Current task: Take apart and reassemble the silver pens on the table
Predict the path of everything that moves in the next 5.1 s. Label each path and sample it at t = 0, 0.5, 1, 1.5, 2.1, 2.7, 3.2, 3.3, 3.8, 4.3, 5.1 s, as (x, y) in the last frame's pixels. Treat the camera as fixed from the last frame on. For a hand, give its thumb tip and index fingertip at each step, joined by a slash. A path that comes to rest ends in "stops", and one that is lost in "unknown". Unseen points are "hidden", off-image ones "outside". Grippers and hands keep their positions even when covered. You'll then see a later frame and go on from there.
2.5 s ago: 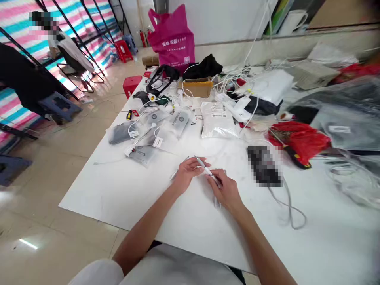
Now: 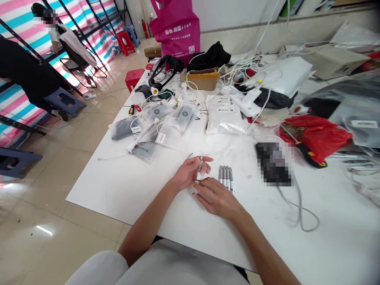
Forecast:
silver pen: (199, 169) (200, 172) (194, 168) (200, 170) (197, 171) (195, 183) stops
silver pen: (221, 175) (221, 175) (221, 175) (221, 175) (224, 166) (200, 167) (206, 165) (205, 164) (205, 165) (206, 167) (200, 161)
silver pen: (189, 158) (189, 165) (189, 171) (189, 177) (192, 179) (190, 186) stops
left hand: (201, 158)/(211, 162) (199, 156)/(205, 151) (193, 166)/(189, 162) (195, 168)/(192, 163) (197, 167)/(196, 161) (190, 156)/(198, 153) (198, 161)/(200, 153) (198, 161)/(197, 152) (200, 162)/(195, 161) (202, 162)/(198, 163) (186, 151)/(188, 153)
right hand: (199, 194)/(192, 188) (199, 193)/(194, 184) (195, 187)/(190, 175) (219, 194)/(227, 194) (226, 181)/(232, 178) (203, 175)/(197, 181) (206, 175)/(203, 174) (206, 174)/(203, 174) (206, 174)/(209, 171) (206, 173)/(207, 170) (208, 173)/(205, 167)

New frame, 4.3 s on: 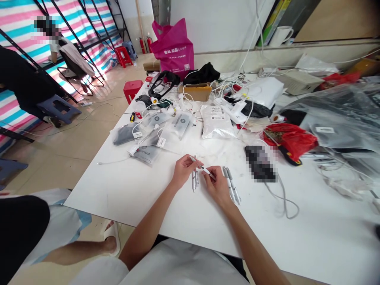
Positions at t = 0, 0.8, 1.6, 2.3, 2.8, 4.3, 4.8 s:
silver pen: (204, 168) (199, 163) (204, 167) (203, 167) (202, 168) (198, 170) (196, 171)
left hand: (201, 161)/(198, 163) (187, 152)/(188, 154) (207, 170)/(206, 166) (204, 167)/(204, 165) (204, 166)/(205, 165) (195, 159)/(202, 160) (192, 156)/(198, 158)
right hand: (205, 172)/(205, 170) (206, 172)/(203, 168) (205, 172)/(205, 171) (205, 172)/(203, 170) (205, 172)/(202, 172) (200, 178)/(197, 176) (196, 185)/(196, 173)

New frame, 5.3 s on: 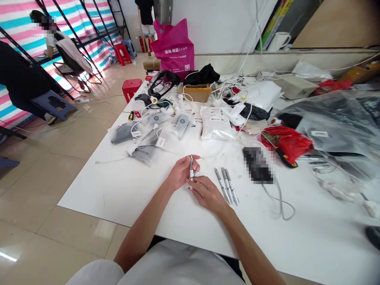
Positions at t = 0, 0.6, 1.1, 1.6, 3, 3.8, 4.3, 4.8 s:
silver pen: (192, 169) (192, 169) (201, 166) (198, 169) (198, 174) (201, 177) stops
silver pen: (221, 184) (221, 184) (221, 184) (221, 184) hidden (223, 168) (214, 163) (209, 163)
left hand: (191, 157)/(199, 159) (191, 157)/(200, 160) (197, 160)/(201, 155) (197, 165)/(196, 159) (197, 166)/(199, 163) (196, 164)/(194, 159) (193, 163)/(194, 159) (195, 166)/(195, 159)
right hand: (195, 189)/(187, 182) (194, 187)/(187, 181) (200, 182)/(196, 178) (198, 175)/(197, 170) (198, 179)/(196, 172) (223, 172)/(223, 170) (209, 167)/(212, 166) (205, 170)/(206, 169)

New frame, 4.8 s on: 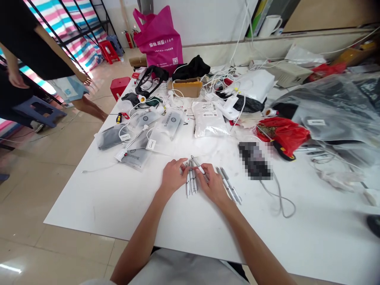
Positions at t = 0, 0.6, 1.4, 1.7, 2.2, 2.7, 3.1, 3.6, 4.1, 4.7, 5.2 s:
silver pen: (200, 168) (199, 169) (195, 172) (195, 171) (196, 169) (196, 173) (197, 169) (195, 167) (193, 165) (195, 167) (198, 170)
left hand: (188, 168)/(188, 161) (189, 167)/(189, 161) (191, 165)/(195, 164) (191, 165)/(189, 165) (193, 167)/(193, 158) (194, 165)/(191, 165) (195, 166)/(196, 162) (187, 159)/(186, 160) (181, 156)/(180, 156) (192, 163)/(192, 162) (199, 172)/(198, 168)
right hand: (198, 172)/(200, 170) (198, 172)/(199, 170) (199, 175)/(194, 180) (196, 176)/(194, 174) (199, 175)/(195, 172) (196, 176)/(197, 173) (201, 172)/(196, 172) (200, 174)/(196, 169) (201, 172)/(198, 169) (199, 173)/(198, 170) (199, 175)/(201, 174)

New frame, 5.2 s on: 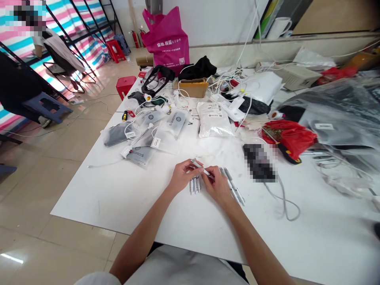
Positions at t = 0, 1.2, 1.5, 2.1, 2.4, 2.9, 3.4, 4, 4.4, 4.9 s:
silver pen: (203, 169) (201, 167) (201, 167) (200, 171) (198, 172) (190, 172) (189, 171) (188, 171) (203, 163) (199, 179)
left hand: (203, 170)/(202, 167) (200, 167)/(199, 162) (199, 167)/(197, 161) (191, 159)/(193, 159) (190, 160)/(196, 164) (185, 155)/(193, 154) (187, 158)/(192, 163) (186, 156)/(191, 161) (195, 163)/(196, 156) (195, 170)/(205, 162)
right hand: (203, 173)/(205, 173) (203, 173)/(201, 171) (203, 173)/(200, 171) (201, 176)/(200, 173) (201, 178)/(197, 179) (191, 196)/(188, 183) (188, 196)/(182, 188) (188, 199)/(182, 184) (201, 180)/(196, 172) (198, 185)/(197, 174)

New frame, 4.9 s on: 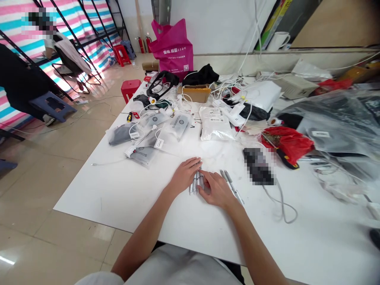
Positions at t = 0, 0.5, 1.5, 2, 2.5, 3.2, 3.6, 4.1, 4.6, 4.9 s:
silver pen: (228, 184) (226, 185) (214, 170) (205, 168) (207, 169) (205, 166) (199, 162) (200, 163) (208, 171) (207, 170)
left hand: (197, 171)/(206, 163) (202, 174)/(208, 169) (200, 166)/(204, 160) (201, 167)/(198, 167) (204, 171)/(205, 165) (201, 164)/(194, 165) (191, 156)/(191, 157) (187, 154)/(187, 156) (206, 170)/(205, 166) (206, 171)/(205, 168)
right hand: (199, 186)/(198, 175) (224, 186)/(230, 188) (215, 172)/(214, 171) (207, 178)/(203, 178) (206, 176)/(204, 173) (207, 175)/(207, 171) (210, 175)/(203, 167) (208, 174)/(205, 169) (207, 175)/(208, 175) (206, 176)/(208, 172)

